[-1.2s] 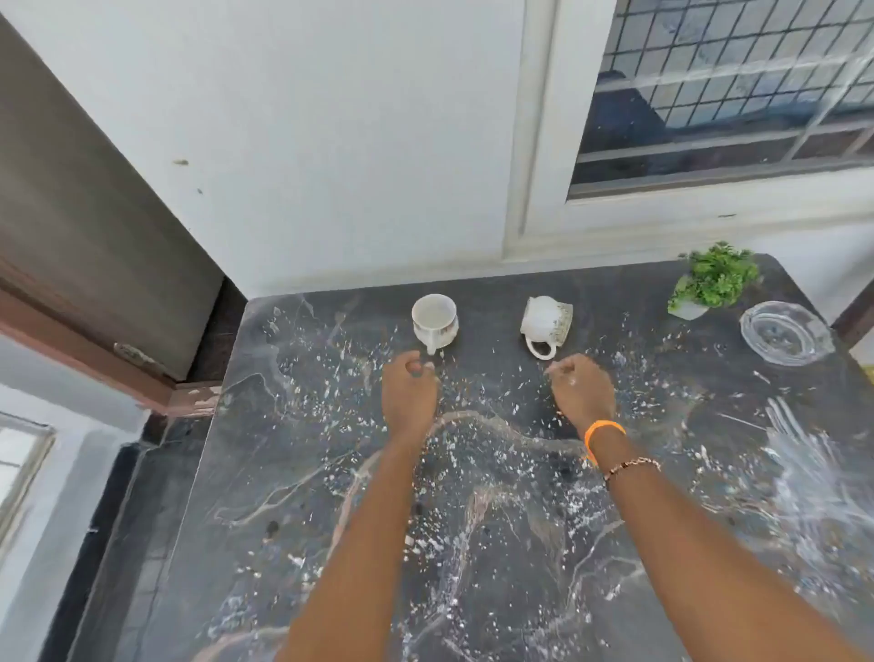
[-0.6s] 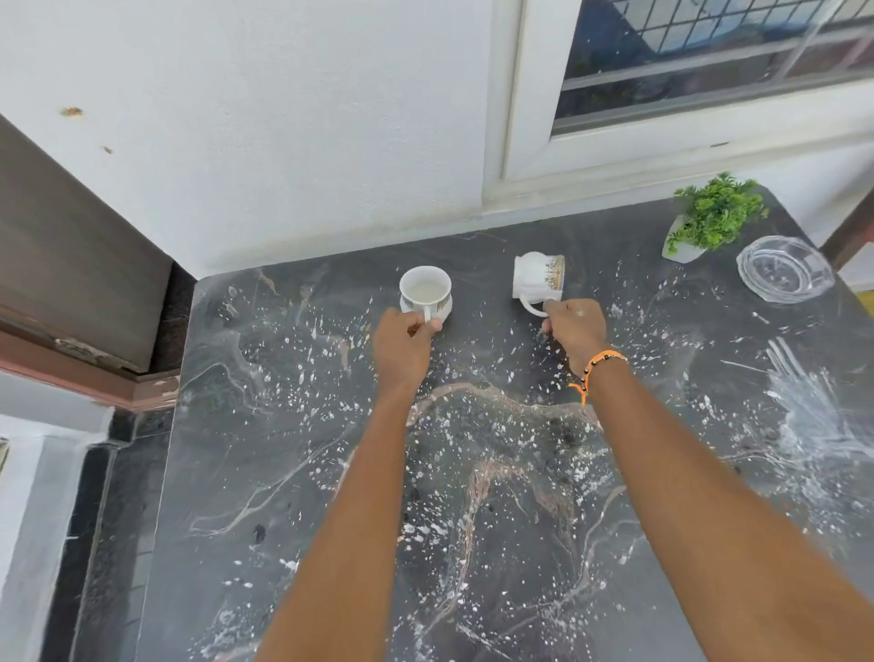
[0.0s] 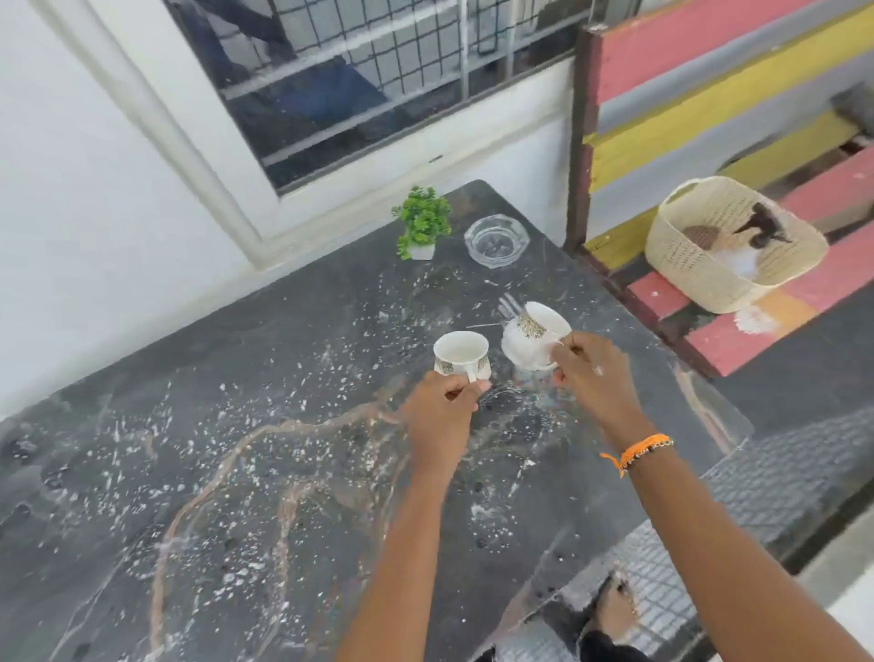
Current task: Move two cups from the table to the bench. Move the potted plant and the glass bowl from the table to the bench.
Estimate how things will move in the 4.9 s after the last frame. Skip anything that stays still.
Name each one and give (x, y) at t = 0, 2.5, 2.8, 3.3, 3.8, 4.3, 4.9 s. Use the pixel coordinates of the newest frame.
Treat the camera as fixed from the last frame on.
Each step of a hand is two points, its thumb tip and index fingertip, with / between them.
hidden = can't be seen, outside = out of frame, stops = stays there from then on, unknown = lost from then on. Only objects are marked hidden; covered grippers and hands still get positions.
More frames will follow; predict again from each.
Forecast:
white ceramic cup: (462, 356) (750, 326) (748, 327) (747, 321) stops
white ceramic cup: (535, 337) (788, 301) (793, 301) (788, 302) stops
cream plastic basket: (733, 246) (703, 226) (695, 224) stops
left hand: (484, 378)/(484, 400) (754, 346)/(745, 348) (754, 346)/(747, 351) (765, 337)/(744, 344) (721, 290)/(729, 273) (490, 283)/(481, 279) (453, 224)/(419, 218)
right hand: (553, 349)/(556, 371) (762, 262)/(746, 259) (786, 316)/(784, 292) (786, 319)/(784, 283) (736, 267)/(720, 267) (545, 244)/(540, 238) (517, 233)/(526, 234)

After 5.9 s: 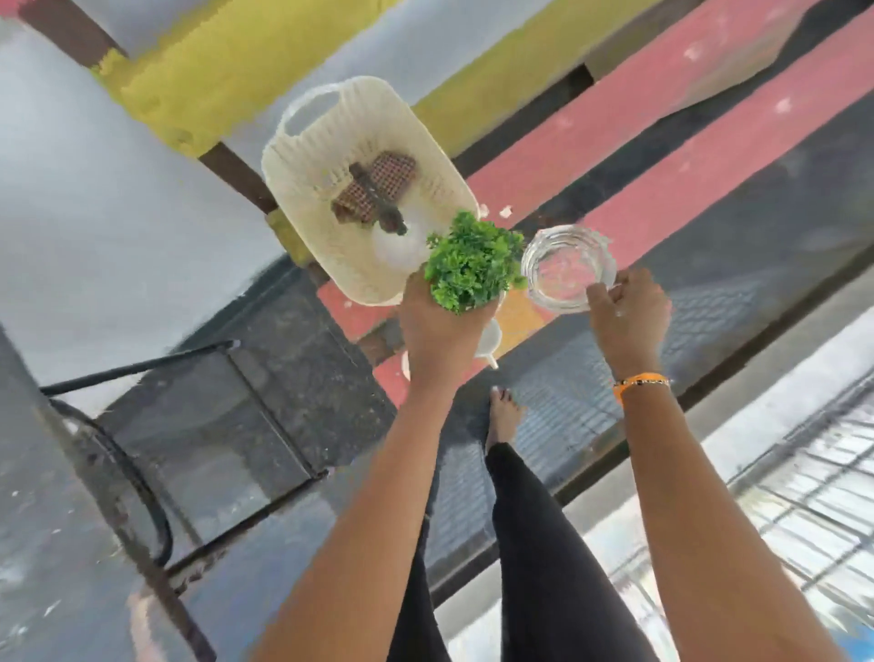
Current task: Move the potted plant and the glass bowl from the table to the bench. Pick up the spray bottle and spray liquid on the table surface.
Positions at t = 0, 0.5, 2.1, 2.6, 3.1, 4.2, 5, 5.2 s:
small potted plant: (472, 263) (527, 260) (541, 268) (541, 268) (541, 268) (541, 268) hidden hidden
clear glass bowl: (568, 269) (580, 266) (592, 255) (592, 255) (592, 255) (592, 255) hidden hidden
white spray bottle with black trigger: (396, 232) (396, 232) (396, 232) (396, 232) (396, 232) (384, 225) outside outside
left hand: (503, 292)/(458, 268) (546, 279)/(510, 267) (306, 287)/(307, 267) (264, 218)/(266, 201) (256, 216)/(257, 200) (284, 322)/(287, 305) outside outside
right hand: (597, 282)/(608, 287) (598, 282)/(605, 284) (343, 250)/(324, 242) (333, 192)/(355, 178) (326, 179)/(345, 162) (361, 220)/(378, 198) outside outside

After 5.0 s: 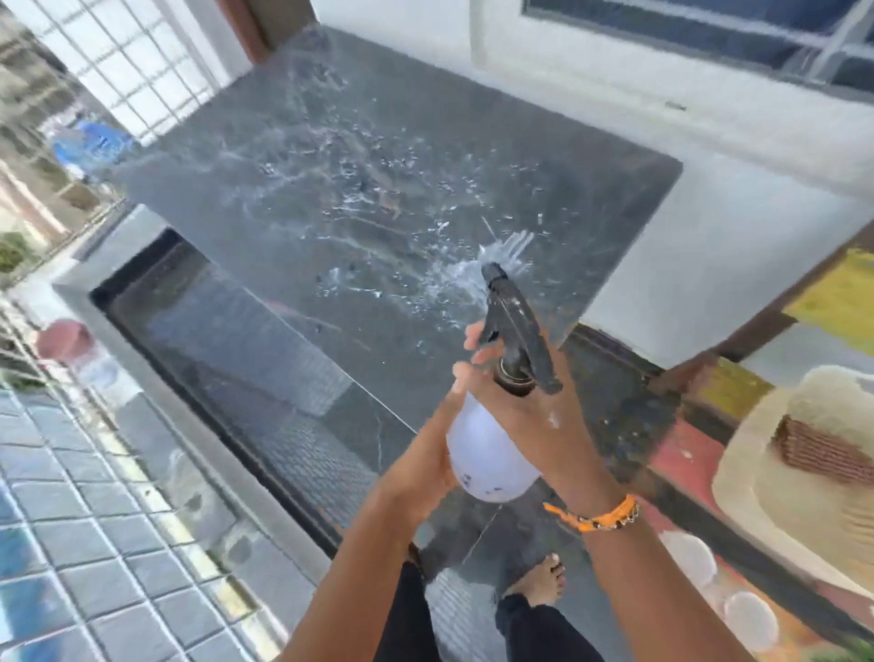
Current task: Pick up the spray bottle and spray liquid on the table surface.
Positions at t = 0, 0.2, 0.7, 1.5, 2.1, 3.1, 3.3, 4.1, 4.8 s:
white spray bottle with black trigger: (497, 423) (375, 388) (278, 253) (269, 109) (295, 119) (438, 212) (428, 224) (244, 210) (272, 255)
left hand: (470, 374)/(503, 372) (322, 352)/(384, 353) (231, 226)/(243, 231) (260, 144)/(256, 102) (278, 153)/(285, 110) (363, 231)/(386, 176) (368, 237)/(383, 180) (221, 225)/(203, 178) (226, 251)/(236, 193)
right hand: (454, 365)/(465, 341) (346, 313)/(339, 310) (248, 167)/(269, 200) (263, 40)/(263, 62) (311, 56)/(302, 68) (481, 129)/(466, 146) (462, 138)/(452, 157) (233, 140)/(232, 157) (292, 175)/(280, 193)

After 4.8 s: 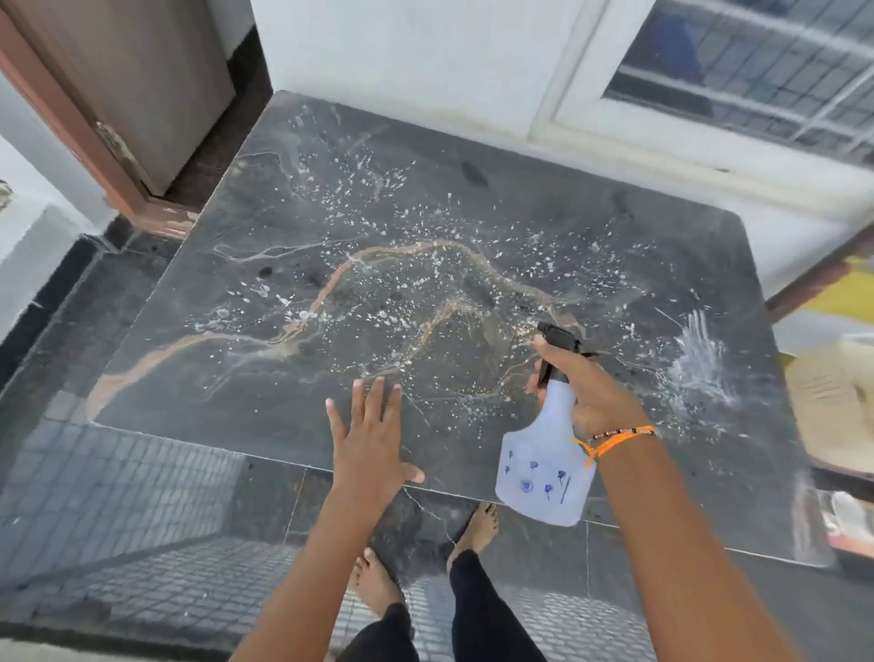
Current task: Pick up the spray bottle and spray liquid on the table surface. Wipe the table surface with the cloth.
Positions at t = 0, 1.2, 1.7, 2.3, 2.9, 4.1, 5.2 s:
white spray bottle with black trigger: (548, 448) (719, 621) (516, 572) (426, 537) (841, 582) outside outside
left hand: (425, 460)/(390, 373) (535, 504)/(519, 414) (382, 485)/(308, 417) (328, 489)/(278, 438) outside/(872, 551) outside outside
right hand: (532, 339)/(536, 369) (695, 500)/(711, 522) (449, 463)/(474, 485) (335, 443)/(358, 462) outside outside outside

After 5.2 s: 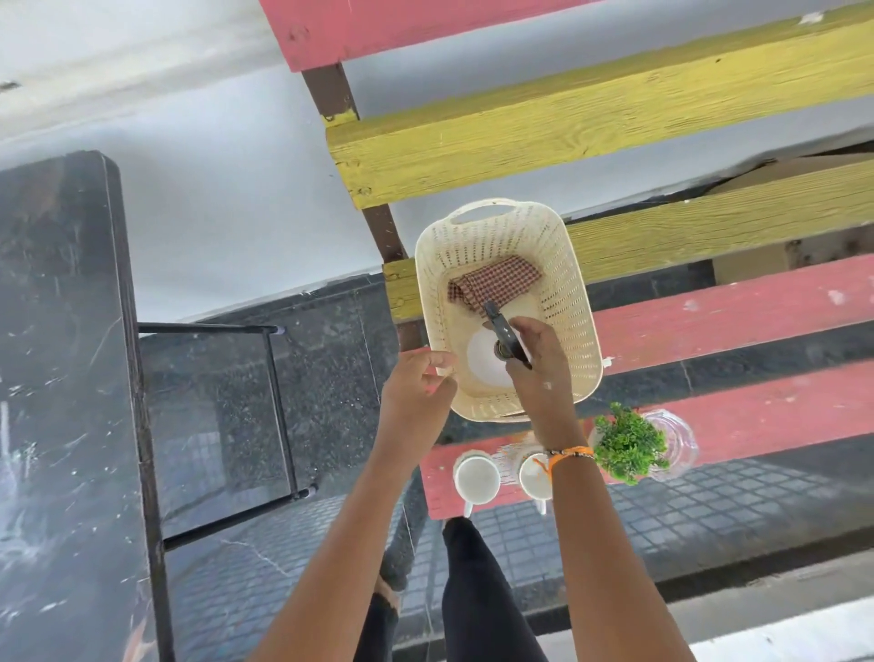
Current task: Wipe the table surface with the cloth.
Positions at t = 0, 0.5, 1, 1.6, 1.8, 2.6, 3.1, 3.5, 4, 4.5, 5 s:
red checkered cloth: (493, 283) (492, 281) (451, 220) (5, 601) outside outside outside outside outside outside outside
left hand: (452, 375)/(460, 354) (442, 347)/(454, 327) (445, 300)/(416, 236) outside outside outside outside outside outside outside outside
right hand: (511, 361)/(510, 326) (514, 290)/(511, 284) (468, 247)/(442, 215) (36, 571)/(55, 544) outside outside outside outside outside outside outside

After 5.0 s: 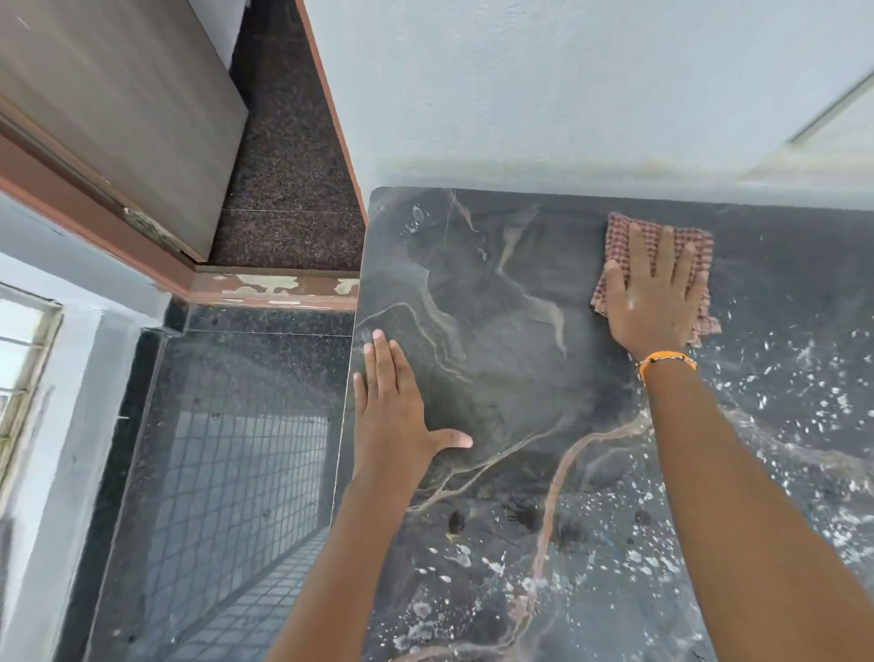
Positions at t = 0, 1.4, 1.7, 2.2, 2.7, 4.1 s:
red checkered cloth: (657, 276) (389, 262) (506, 244) (445, 234) (493, 362) (739, 533)
left hand: (477, 427)/(386, 334) (474, 445)/(355, 353) (466, 449)/(359, 362) (465, 451)/(358, 363) (474, 558)/(354, 438) (553, 576)/(512, 440)
right hand: (614, 270)/(639, 236) (354, 291)/(353, 242) (470, 256)/(479, 210) (409, 248)/(426, 199) (455, 385)/(450, 335) (689, 514)/(722, 468)

